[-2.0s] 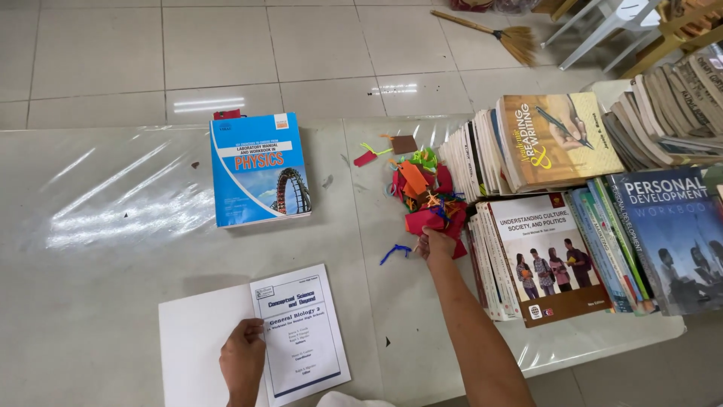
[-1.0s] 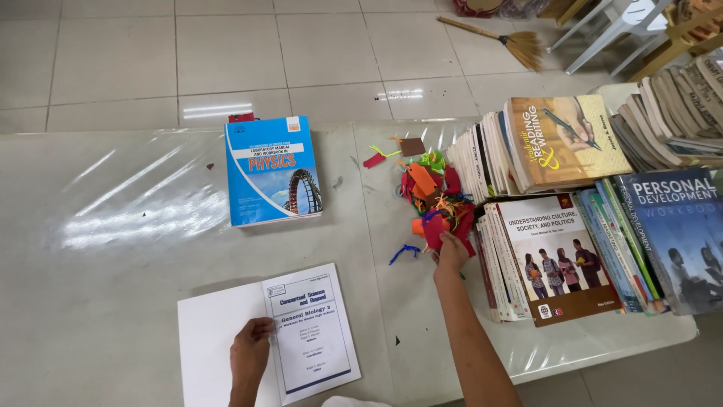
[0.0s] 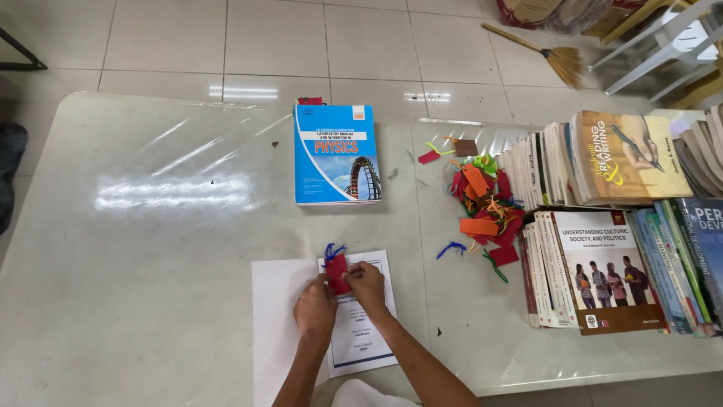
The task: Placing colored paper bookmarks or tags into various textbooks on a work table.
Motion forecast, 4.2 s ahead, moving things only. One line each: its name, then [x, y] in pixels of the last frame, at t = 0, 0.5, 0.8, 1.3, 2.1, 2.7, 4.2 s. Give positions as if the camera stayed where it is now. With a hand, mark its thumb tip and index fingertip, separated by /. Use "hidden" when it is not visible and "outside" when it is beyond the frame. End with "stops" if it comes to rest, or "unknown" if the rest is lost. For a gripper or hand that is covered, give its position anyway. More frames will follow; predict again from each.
yellow General Biology 2 textbook: [355, 313] [355, 313] [355, 313] [355, 313] [355, 315] [359, 314] [345, 230]
red bookmark with blue tassel: [338, 274] [334, 270] [330, 269] [332, 268] [333, 257] [333, 257] [321, 163]
left hand: [329, 299]/[329, 279] [337, 313]/[334, 287] [338, 317]/[331, 290] [337, 316]/[333, 285] [385, 318]/[378, 286] [354, 327]/[345, 295] [327, 241]/[311, 226]
right hand: [342, 274]/[345, 273] [343, 278]/[342, 266] [345, 284]/[338, 276] [342, 287]/[334, 277] [397, 284]/[390, 270] [388, 307]/[393, 290] [371, 242]/[369, 233]

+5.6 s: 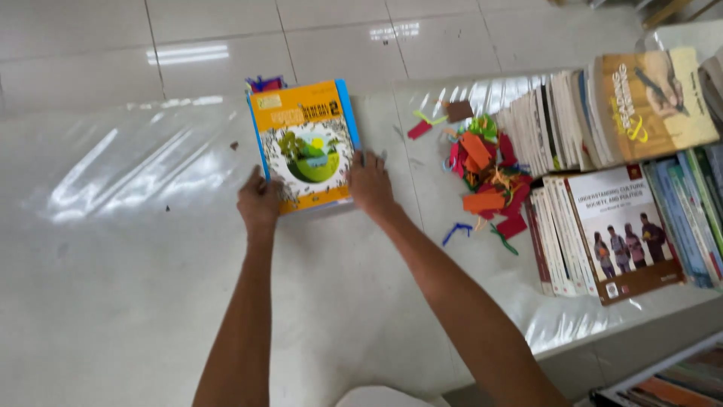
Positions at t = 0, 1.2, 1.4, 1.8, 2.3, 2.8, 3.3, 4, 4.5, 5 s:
white and brown Understanding Culture, Society, and Politics textbook: [624, 232] [624, 232] [624, 232] [610, 225] [536, 251] [396, 313] [380, 324] [382, 340] [383, 329] [388, 321]
left hand: [268, 182]/[251, 167] [510, 275]/[509, 267] [567, 247]/[552, 238] [589, 245]/[557, 228] [502, 270]/[486, 246] [364, 330]/[351, 306] [354, 351]/[329, 317] [413, 335]/[392, 299] [285, 351]/[259, 337] [281, 345]/[270, 323]
right hand: [348, 178]/[363, 154] [605, 290]/[601, 283] [639, 270]/[643, 264] [598, 258]/[620, 233] [552, 271]/[593, 254] [433, 321]/[443, 299] [419, 335]/[430, 313] [413, 366]/[414, 336] [387, 361]/[383, 329] [390, 366]/[390, 327]

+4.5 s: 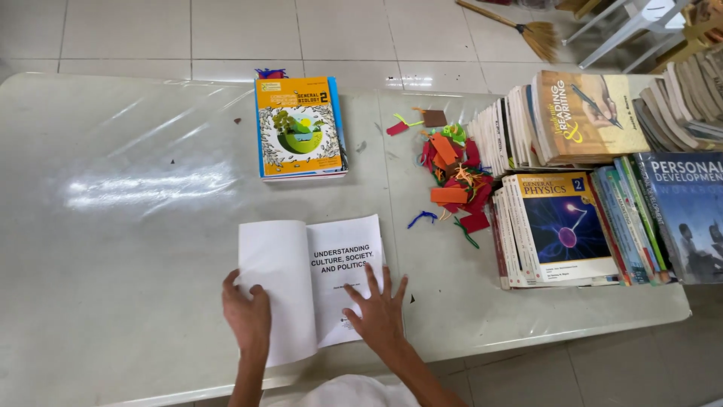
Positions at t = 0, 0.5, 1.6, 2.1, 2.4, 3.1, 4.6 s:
orange bookmark with green tassel: [448, 196] [448, 196] [448, 196] [448, 196] [448, 196] [453, 209] [319, 225]
left hand: [255, 289]/[235, 274] [253, 286]/[247, 264] [315, 302]/[313, 271] [317, 300]/[311, 269] [321, 296]/[312, 268] [318, 293]/[312, 268] [309, 285]/[312, 245]
right hand: [345, 312]/[346, 285] [349, 321]/[353, 286] [356, 309]/[351, 279] [446, 211]/[452, 213] [456, 202]/[459, 206] [468, 206]/[473, 202] [324, 252]/[315, 238]

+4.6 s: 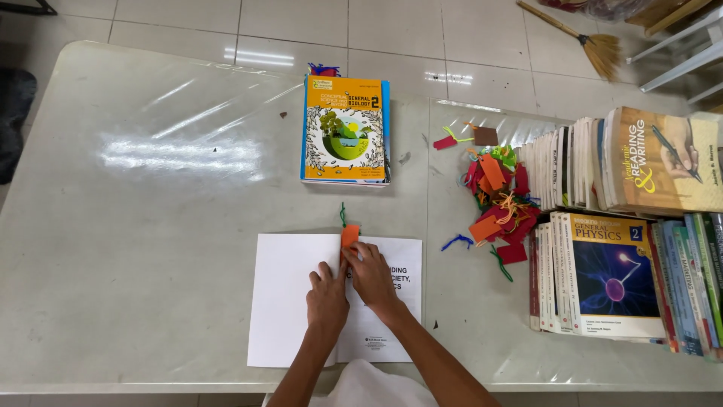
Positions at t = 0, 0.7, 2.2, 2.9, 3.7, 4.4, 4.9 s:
white and brown Understanding Culture, Society, and Politics textbook: [380, 298] [380, 298] [380, 309] [383, 317] [376, 309] [362, 315] [313, 291]
orange bookmark with green tassel: [350, 237] [351, 237] [351, 245] [348, 241] [348, 241] [348, 241] [297, 213]
left hand: [331, 297]/[341, 256] [332, 296]/[340, 259] [299, 314]/[259, 273] [360, 317]/[351, 271] [403, 321]/[397, 291] [333, 324]/[316, 305] [279, 302]/[271, 282]
right hand: [352, 266]/[345, 250] [353, 268]/[346, 251] [354, 271]/[346, 255] [387, 264]/[379, 250] [419, 303]/[422, 296] [401, 313]/[408, 313] [354, 290]/[357, 286]

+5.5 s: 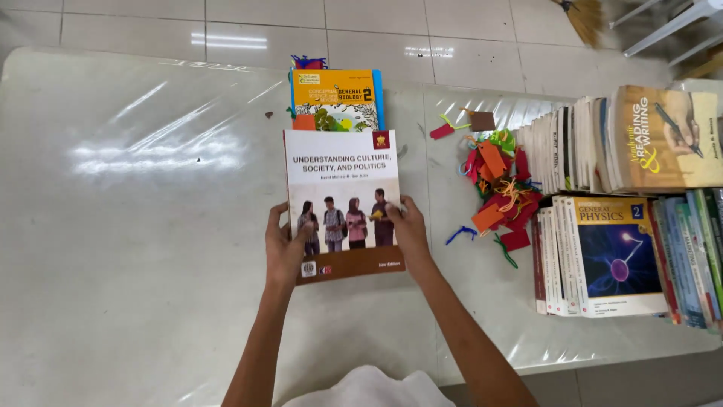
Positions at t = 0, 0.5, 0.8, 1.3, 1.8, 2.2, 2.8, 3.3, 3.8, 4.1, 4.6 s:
white and brown Understanding Culture, Society, and Politics textbook: [345, 203] [342, 133] [333, 123] [332, 132] [336, 142] stops
orange bookmark with green tassel: [304, 122] [311, 69] [301, 59] [300, 69] [304, 76] stops
navy and gold General Physics 2 textbook: [619, 258] [619, 258] [619, 258] [619, 258] [619, 258] [619, 258] [619, 258] [592, 264] [598, 271] [575, 286] [516, 301]
left hand: [310, 224]/[295, 205] [304, 156]/[287, 138] [296, 149]/[281, 125] [297, 152]/[282, 132] [295, 214]/[280, 198] [334, 277]/[329, 262] [429, 280]/[429, 271] [478, 306]/[478, 300] [448, 295]/[447, 289] [563, 280]/[539, 268] [510, 307]/[499, 269]
right hand: [387, 204]/[386, 199] [379, 148]/[382, 141] [372, 145]/[379, 123] [375, 154]/[381, 135] [429, 213]/[425, 209] [468, 284]/[462, 281] [546, 292]/[595, 271] [551, 288]/[577, 266] [571, 299]/[590, 269] [549, 316]/[580, 291] [559, 316]/[574, 320]

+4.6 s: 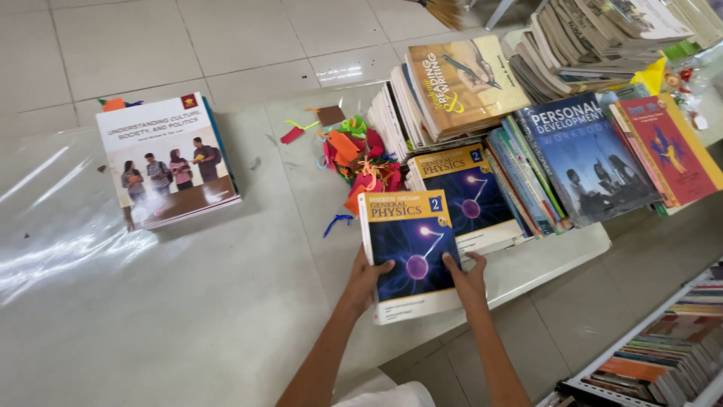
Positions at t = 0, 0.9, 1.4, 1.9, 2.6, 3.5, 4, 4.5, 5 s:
navy and gold General Physics 2 textbook: [411, 256] [282, 308] [276, 307] [259, 316] [276, 303] stops
orange bookmark with peach tassel: [354, 200] [354, 200] [354, 200] [354, 200] [354, 200] [363, 203] [363, 202] [255, 243] [225, 268]
left hand: [394, 262]/[379, 231] [235, 324]/[227, 307] [237, 313]/[226, 301] [306, 310]/[305, 295] [233, 326]/[229, 310] [237, 316]/[228, 310] [233, 315]/[229, 310] [229, 330]/[220, 303] [232, 326]/[221, 285]
right hand: [445, 255]/[467, 255] [323, 315]/[332, 300] [314, 327]/[328, 300] [235, 356]/[226, 329] [319, 296]/[311, 283] [364, 197]/[372, 203] [369, 195]/[377, 195] [261, 237]/[266, 231] [231, 257]/[236, 251]

